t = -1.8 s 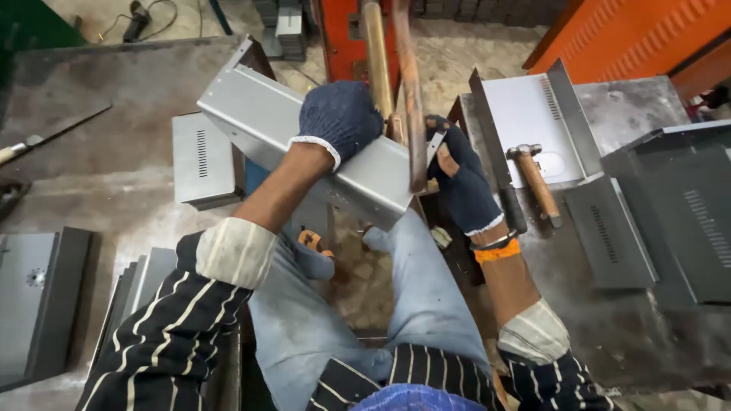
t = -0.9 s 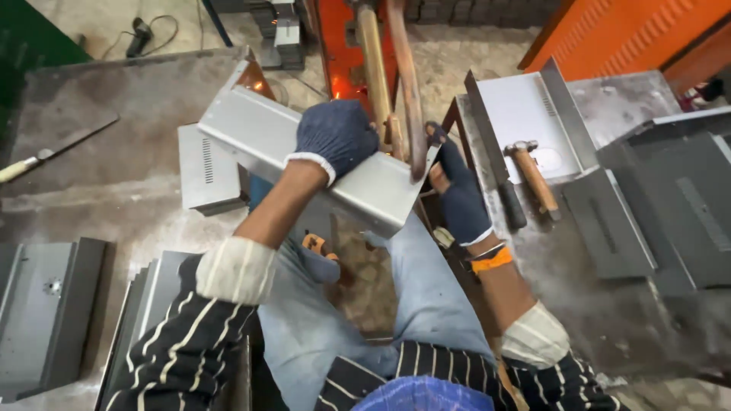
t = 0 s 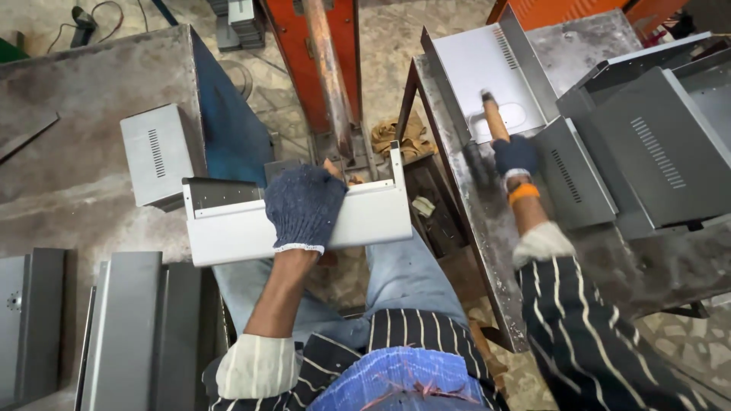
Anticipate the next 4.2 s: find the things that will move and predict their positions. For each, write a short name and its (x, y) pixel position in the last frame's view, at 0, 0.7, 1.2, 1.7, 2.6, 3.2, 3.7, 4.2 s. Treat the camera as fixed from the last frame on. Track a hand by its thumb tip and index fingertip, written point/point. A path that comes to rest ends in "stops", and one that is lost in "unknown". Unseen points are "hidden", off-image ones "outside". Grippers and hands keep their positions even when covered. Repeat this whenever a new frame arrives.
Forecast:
grey sheet-metal enclosure: (299, 219) (304, 224) (304, 220) (314, 224) outside outside stops
wooden-handled ball-peen hammer: (497, 126) (468, 264) (467, 238) (477, 115) stops
grey sheet-metal enclosure: (143, 331) (143, 331) (143, 331) (143, 331) (143, 331) (143, 331) (144, 329) (144, 290)
left hand: (334, 165)/(325, 184) (328, 166)/(321, 186) (334, 171)/(329, 186) (339, 172)/(336, 192) (545, 278)/(566, 267) (431, 226)/(454, 199) (186, 307)/(83, 319) (158, 334)/(83, 313)
right hand: (495, 144)/(508, 146) (464, 235)/(447, 232) (444, 216)/(436, 203) (469, 138)/(480, 114) (526, 144)/(536, 162) (472, 191)/(489, 188) (294, 280)/(304, 270) (289, 263)/(298, 254)

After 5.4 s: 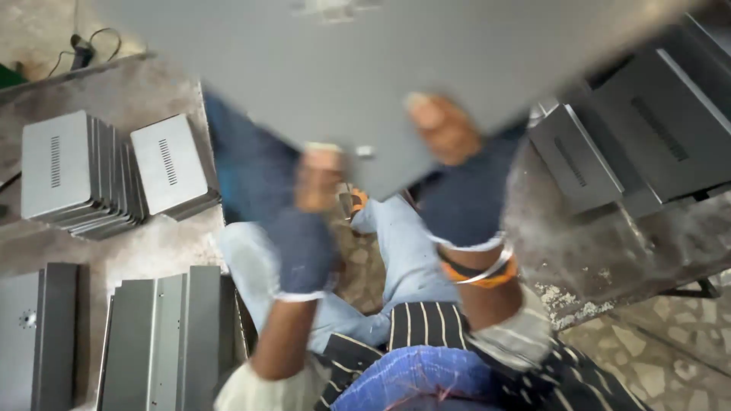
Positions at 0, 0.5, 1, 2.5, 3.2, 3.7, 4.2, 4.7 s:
grey sheet-metal enclosure: (377, 63) (438, 103) (390, 105) (385, 108) (387, 100) (366, 44) (374, 37) (383, 47)
small vented metal panel: (169, 163) (169, 163) (158, 168) (313, 197) (320, 173) (303, 113) (308, 105) (317, 118)
left hand: (322, 188)/(295, 149) (414, 193)/(412, 182) (195, 165)/(157, 163) (298, 194)/(326, 208) (309, 173)/(339, 161) (371, 181)/(304, 123) (371, 169)/(309, 112) (381, 187)/(317, 125)
right hand: (423, 124)/(447, 108) (437, 177)/(427, 165) (407, 199)/(406, 187) (405, 185)/(399, 174) (404, 172)/(393, 162) (392, 117)/(385, 104) (394, 111)/(385, 103) (399, 123)/(395, 109)

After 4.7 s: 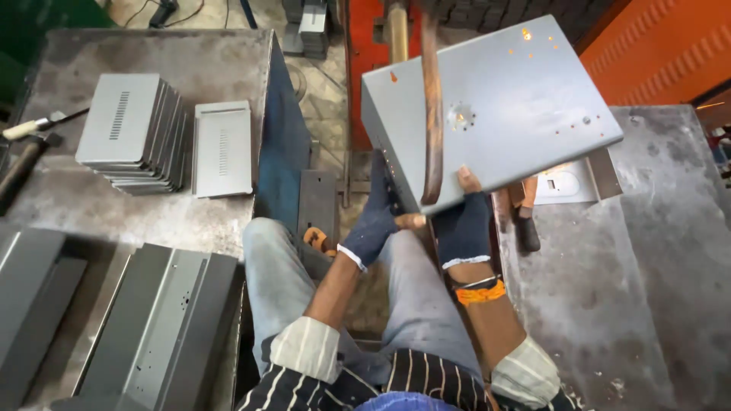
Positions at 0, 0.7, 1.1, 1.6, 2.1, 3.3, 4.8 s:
grey sheet-metal enclosure: (489, 112) (468, 137) (475, 126) (480, 117) (490, 117) (441, 116) (382, 100)
small vented metal panel: (386, 148) (435, 230) (454, 222) (460, 217) (476, 216) (425, 214) (363, 195)
left hand: (425, 226)/(377, 147) (368, 194)/(376, 155) (383, 193)/(395, 165) (383, 189)/(391, 164) (406, 200)/(409, 166) (350, 202)/(355, 174) (283, 178)/(293, 191)
right hand: (464, 172)/(461, 153) (528, 183)/(503, 163) (538, 168)/(510, 152) (542, 166)/(515, 157) (555, 156)/(524, 132) (505, 158)/(503, 146) (451, 145)/(435, 138)

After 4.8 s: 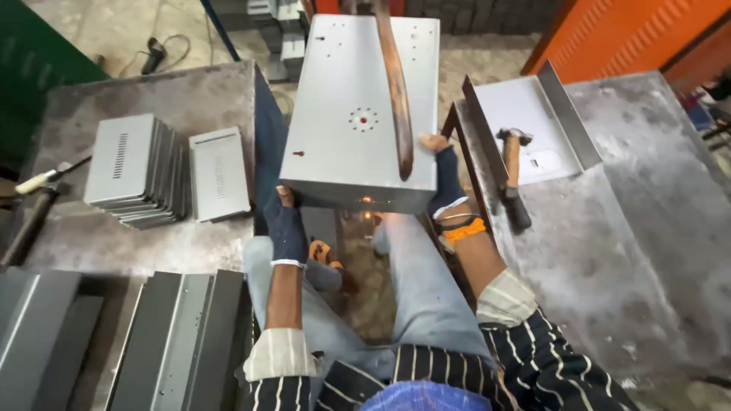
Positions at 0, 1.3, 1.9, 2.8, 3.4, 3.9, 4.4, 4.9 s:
grey sheet-metal enclosure: (363, 108) (488, 150) (488, 153) (485, 144) (491, 152) (426, 251) (350, 232) (316, 155)
small vented metal panel: (356, 199) (394, 192) (391, 197) (389, 184) (392, 191) (362, 257) (432, 243) hidden
left hand: (280, 190)/(292, 203) (400, 193)/(384, 141) (395, 194)/(386, 146) (394, 167)/(386, 130) (353, 155)/(383, 139) (310, 214)/(334, 204) (366, 192)/(346, 215) (365, 136)/(348, 147)
right hand: (431, 142)/(416, 138) (436, 129)/(458, 147) (435, 136)/(456, 152) (431, 122)/(454, 133) (434, 128)/(456, 146) (452, 197)/(473, 236) (470, 208)/(466, 184) (414, 196)/(417, 150)

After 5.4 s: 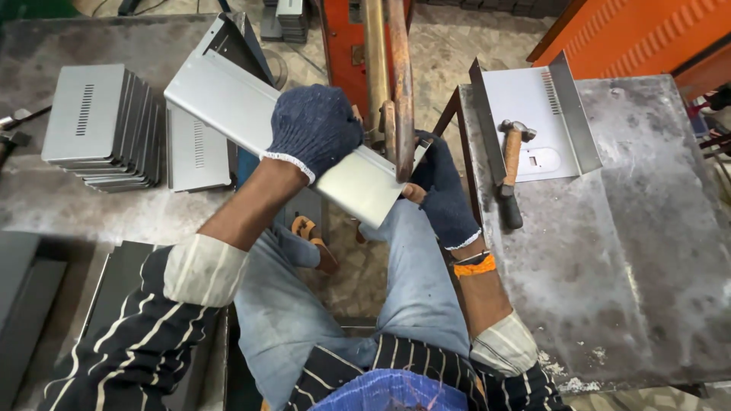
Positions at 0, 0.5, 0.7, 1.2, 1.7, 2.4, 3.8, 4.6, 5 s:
grey sheet-metal enclosure: (295, 128) (287, 127) (274, 123) (279, 120) (271, 128) (243, 238) (712, 233) (593, 300) (593, 300)
grey sheet-metal enclosure: (128, 285) (128, 285) (128, 285) (128, 285) (128, 285) (128, 285) (128, 285) (100, 371) (59, 362)
left hand: (357, 118)/(342, 125) (357, 118)/(349, 118) (359, 125)/(351, 125) (371, 102)/(356, 96) (372, 110)/(355, 106) (357, 144)/(343, 146) (511, 289)/(510, 272) (180, 336)/(146, 340) (190, 327)/(168, 314)
right hand: (394, 185)/(414, 136) (398, 190)/(411, 145) (398, 193)/(410, 147) (423, 148)/(421, 127) (419, 155)/(421, 135) (410, 202)/(427, 153) (592, 203)/(607, 213) (267, 297)/(255, 262) (213, 290)/(156, 276)

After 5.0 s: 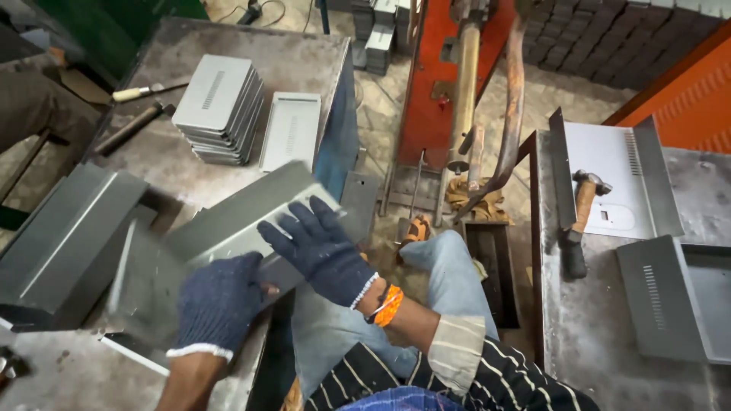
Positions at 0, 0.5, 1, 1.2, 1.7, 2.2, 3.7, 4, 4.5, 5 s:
grey sheet-metal enclosure: (223, 257) (552, 87) (608, 212) (545, 173) (520, 157) (541, 167) (549, 176) (566, 159) (604, 114) (606, 100)
small vented metal panel: (291, 131) (291, 131) (291, 131) (291, 131) (281, 133) (351, 142) (418, 198) (427, 183) (443, 153) (451, 137)
left hand: (271, 281)/(255, 266) (383, 217)/(390, 211) (515, 262)/(514, 258) (468, 244)/(465, 239) (319, 152)/(304, 151) (326, 172)/(329, 164) (408, 185)/(433, 184) (451, 267)/(416, 195) (475, 231)/(444, 154) (482, 215)/(445, 141)
right hand: (297, 254)/(265, 227) (495, 191)/(511, 178) (529, 259)/(518, 251) (496, 244)/(494, 228) (489, 222)/(491, 208) (499, 237)/(498, 222) (496, 247)/(493, 234) (501, 246)/(505, 229) (523, 184)/(522, 172) (528, 172)/(521, 164)

